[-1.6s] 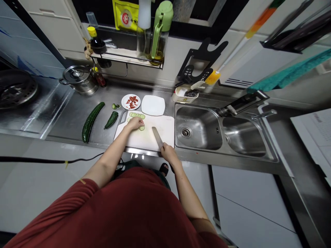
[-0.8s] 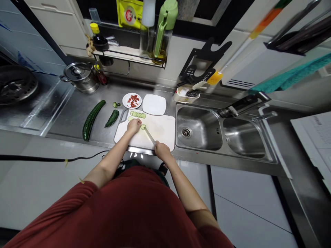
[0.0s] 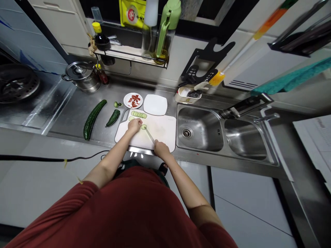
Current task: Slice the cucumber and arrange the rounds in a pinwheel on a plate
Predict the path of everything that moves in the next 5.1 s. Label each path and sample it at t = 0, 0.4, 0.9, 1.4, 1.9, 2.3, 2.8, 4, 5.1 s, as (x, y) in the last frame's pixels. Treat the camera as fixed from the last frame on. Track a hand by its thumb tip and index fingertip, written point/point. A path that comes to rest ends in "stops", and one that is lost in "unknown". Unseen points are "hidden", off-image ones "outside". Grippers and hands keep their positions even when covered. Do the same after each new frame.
kitchen knife: (151, 137) (151, 135) (151, 135) (151, 135) (152, 138) (151, 136) (151, 135) (152, 138) (160, 135)
cucumber slice: (144, 127) (144, 127) (144, 127) (144, 127) (144, 127) (144, 127) (144, 127) (144, 127) (133, 121)
left hand: (140, 124)/(142, 123) (141, 124)/(142, 123) (141, 124)/(142, 123) (141, 124)/(142, 123) (141, 124)/(142, 123) (141, 124)/(142, 123) (141, 124)/(142, 123) (142, 125)/(143, 124) (132, 120)/(132, 118)
right hand: (157, 146)/(156, 144) (156, 143)/(154, 142) (156, 143)/(155, 142) (156, 144)/(155, 142) (158, 148)/(157, 146) (156, 144)/(155, 143) (156, 143)/(154, 142) (158, 148)/(156, 146) (163, 144)/(164, 144)

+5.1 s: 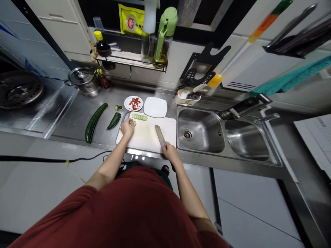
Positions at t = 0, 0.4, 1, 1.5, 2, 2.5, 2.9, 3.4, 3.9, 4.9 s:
kitchen knife: (161, 137) (161, 135) (161, 135) (161, 135) (158, 134) (153, 137) stops
cucumber slice: (145, 118) (145, 118) (145, 118) (145, 119) (146, 128) stops
left hand: (132, 123)/(133, 121) (129, 123)/(130, 120) (143, 120)/(143, 116) (143, 120)/(144, 117) (144, 127)/(144, 125) (142, 128)/(143, 126) stops
right hand: (164, 146)/(164, 146) (164, 144)/(164, 145) (164, 143)/(164, 143) (164, 143)/(164, 144) (162, 143)/(163, 143) (157, 144)/(158, 144) (157, 145)/(158, 145) stops

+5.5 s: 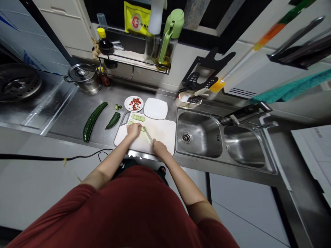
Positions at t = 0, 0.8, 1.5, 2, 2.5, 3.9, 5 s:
kitchen knife: (150, 137) (150, 137) (151, 138) (150, 138) (149, 137) (151, 140) (161, 137)
right hand: (155, 145)/(153, 144) (155, 145)/(153, 144) (156, 148)/(155, 146) (156, 147)/(154, 145) (155, 146)/(153, 144) (156, 151)/(154, 149) (163, 146)/(163, 146)

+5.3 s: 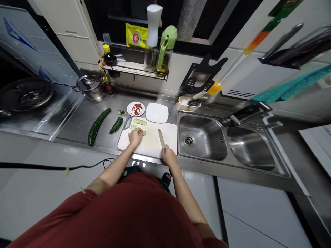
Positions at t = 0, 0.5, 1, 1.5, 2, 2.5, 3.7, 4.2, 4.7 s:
kitchen knife: (162, 140) (162, 140) (163, 140) (162, 140) (162, 140) (162, 140) (162, 139) (154, 142) (152, 142)
cucumber slice: (144, 133) (131, 129) stops
cucumber slice: (145, 123) (145, 123) (145, 123) (145, 123) (145, 123) (145, 122) (147, 133) stops
left hand: (141, 132)/(142, 132) (131, 130)/(132, 128) (130, 131)/(130, 129) (130, 131)/(131, 129) (143, 125)/(143, 121) (145, 124)/(145, 121) (144, 130)/(144, 130) stops
right hand: (164, 149)/(164, 149) (164, 149)/(165, 149) (164, 149)/(165, 149) (164, 149)/(164, 149) (164, 149)/(164, 149) (164, 149)/(164, 149) (165, 149)/(164, 149) (158, 150)/(158, 150) (157, 150)/(157, 150)

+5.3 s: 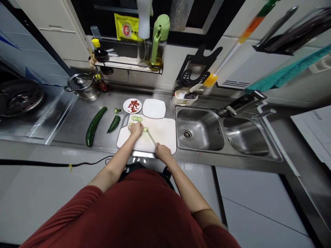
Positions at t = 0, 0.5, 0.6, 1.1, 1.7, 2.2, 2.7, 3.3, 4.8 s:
kitchen knife: (152, 139) (152, 138) (151, 137) (151, 137) (151, 136) (151, 137) (152, 138) (151, 137) (160, 137)

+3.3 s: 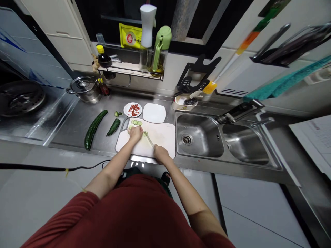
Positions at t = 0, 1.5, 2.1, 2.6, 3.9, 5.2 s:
kitchen knife: (151, 141) (159, 142) (160, 143) (159, 142) (158, 140) (152, 143)
cucumber slice: (145, 134) (145, 134) (133, 134) (130, 133) stops
cucumber slice: hidden (140, 123) (140, 123) (140, 123) (143, 130) (145, 136)
left hand: (142, 131)/(142, 132) (144, 134)/(144, 133) (132, 134)/(132, 133) (130, 133)/(129, 129) (141, 130)/(141, 128) (142, 132)/(143, 131)
right hand: (157, 151)/(155, 149) (163, 151)/(163, 152) (163, 152)/(163, 153) (162, 150)/(162, 151) (162, 148)/(161, 149) (157, 151)/(157, 152)

